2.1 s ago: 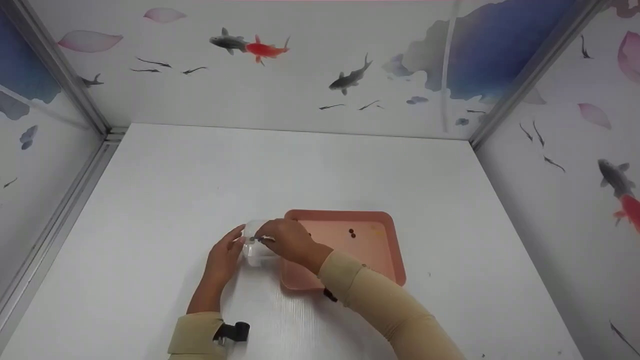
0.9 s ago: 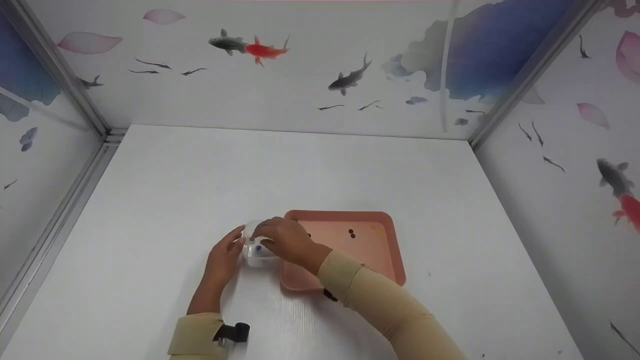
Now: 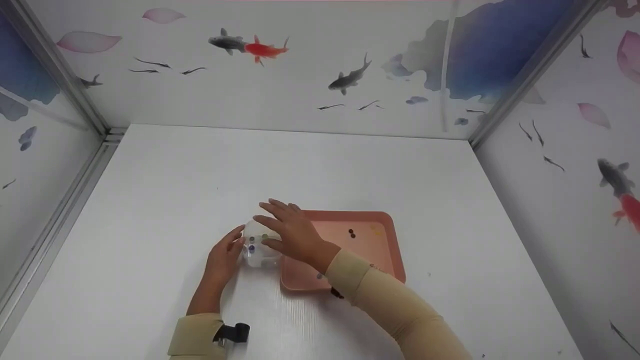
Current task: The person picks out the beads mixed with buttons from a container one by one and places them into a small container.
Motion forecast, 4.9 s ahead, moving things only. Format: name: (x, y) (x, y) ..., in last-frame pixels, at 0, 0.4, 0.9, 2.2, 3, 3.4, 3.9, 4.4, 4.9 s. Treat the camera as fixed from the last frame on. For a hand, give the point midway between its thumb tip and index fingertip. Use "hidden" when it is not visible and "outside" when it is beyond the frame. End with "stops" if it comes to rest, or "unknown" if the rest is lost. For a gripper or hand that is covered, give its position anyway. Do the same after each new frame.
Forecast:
right hand: (265, 230) (271, 226) (279, 220) (301, 213) (304, 210) (304, 214) (302, 218) (301, 221) (296, 226)

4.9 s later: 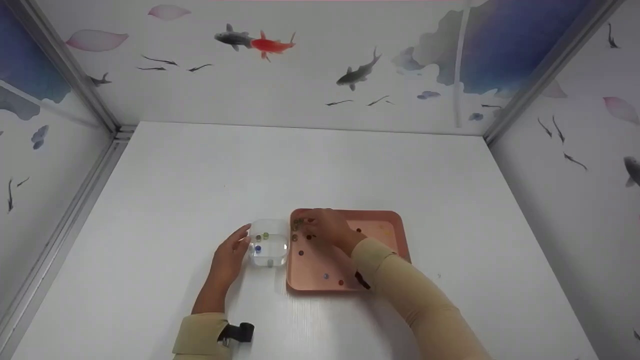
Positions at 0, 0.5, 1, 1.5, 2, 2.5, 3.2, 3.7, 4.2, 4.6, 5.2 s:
green glass bead: (301, 221) (301, 221) (301, 222) (301, 223) (301, 221) (302, 220) (305, 214) (307, 208) (304, 205) (302, 205) (298, 209)
right hand: (302, 225) (300, 223) (300, 222) (304, 222) (302, 221) (304, 223) (309, 214) (311, 207) (309, 203) (306, 203) (301, 207)

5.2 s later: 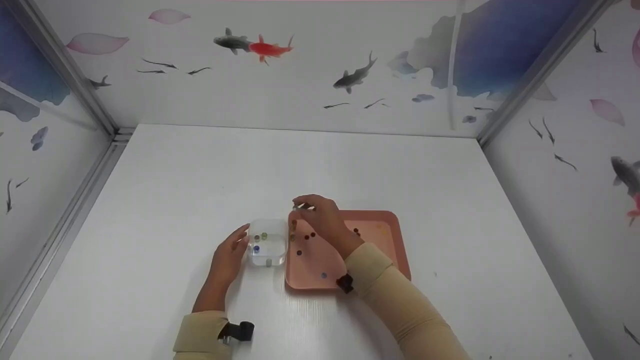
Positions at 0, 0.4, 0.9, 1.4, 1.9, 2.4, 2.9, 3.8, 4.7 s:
green glass bead: (296, 208) (291, 209) (287, 212) (283, 215) (276, 221) (272, 227) (268, 233) (265, 239) (261, 248)
right hand: (299, 207) (295, 209) (292, 211) (286, 213) (280, 221) (276, 228) (273, 233) (270, 239) (270, 238)

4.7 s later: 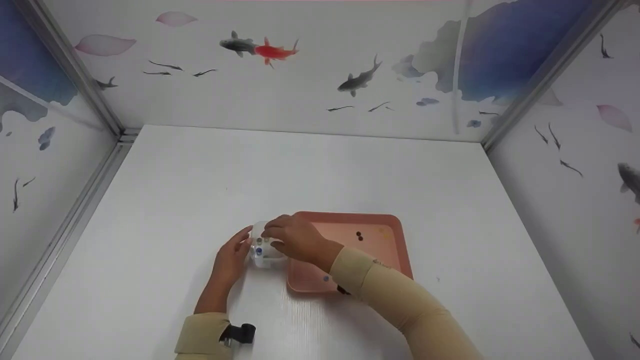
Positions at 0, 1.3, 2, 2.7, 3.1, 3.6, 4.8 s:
right hand: (273, 240) (280, 227) unknown

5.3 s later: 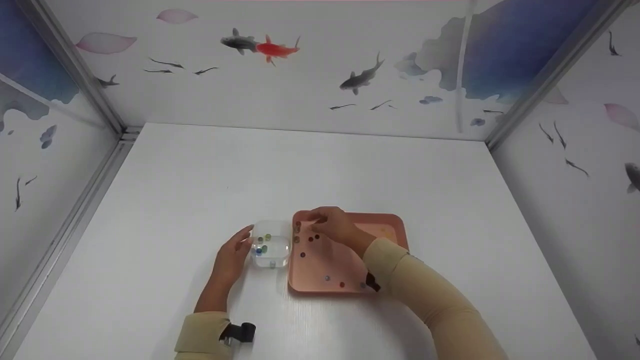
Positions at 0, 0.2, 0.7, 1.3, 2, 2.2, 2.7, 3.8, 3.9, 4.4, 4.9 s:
clear greenish glass bead: (297, 240) (297, 240) (297, 240) (297, 240) (297, 240) (297, 240) (296, 240) (299, 234) (300, 232) (302, 228) (303, 220)
right hand: (312, 223) (312, 225) (305, 229) (304, 235) (300, 238) (300, 238) (300, 238) (305, 233) (306, 232) (307, 226) (307, 220)

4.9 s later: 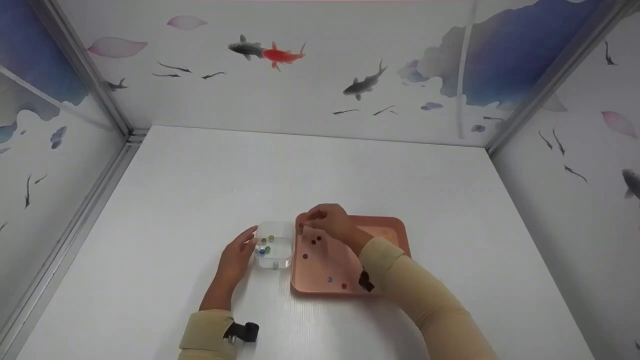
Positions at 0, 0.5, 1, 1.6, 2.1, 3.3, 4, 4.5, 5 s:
clear greenish glass bead: (306, 222) (306, 217) (305, 212) (299, 214) (293, 217) (281, 230) (277, 234) (274, 239) (273, 240)
right hand: (310, 222) (310, 215) (310, 211) (306, 212) (300, 216) (287, 229) (281, 234) (281, 238) (280, 240)

